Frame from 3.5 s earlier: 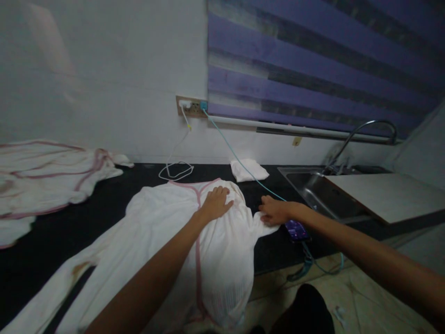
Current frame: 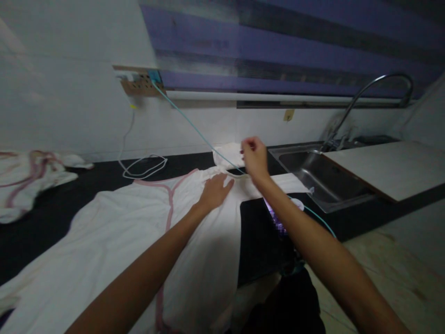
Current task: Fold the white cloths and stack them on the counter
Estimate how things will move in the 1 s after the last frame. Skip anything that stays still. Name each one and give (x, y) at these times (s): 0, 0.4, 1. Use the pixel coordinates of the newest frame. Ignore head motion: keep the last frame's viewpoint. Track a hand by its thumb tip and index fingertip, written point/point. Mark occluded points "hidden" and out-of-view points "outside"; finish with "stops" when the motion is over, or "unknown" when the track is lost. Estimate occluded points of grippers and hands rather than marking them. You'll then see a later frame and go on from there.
left hand: (231, 181)/(228, 177) (203, 169)/(205, 172) (176, 218)/(175, 203)
right hand: (246, 143)/(243, 143) (212, 174)/(208, 170) (196, 185)/(197, 181)

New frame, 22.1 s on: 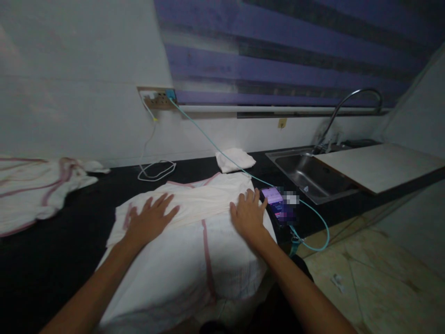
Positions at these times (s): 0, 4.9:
white shirt with pink trim: (195, 241) (200, 254)
right hand: (235, 203)/(242, 196) (277, 297)/(274, 292)

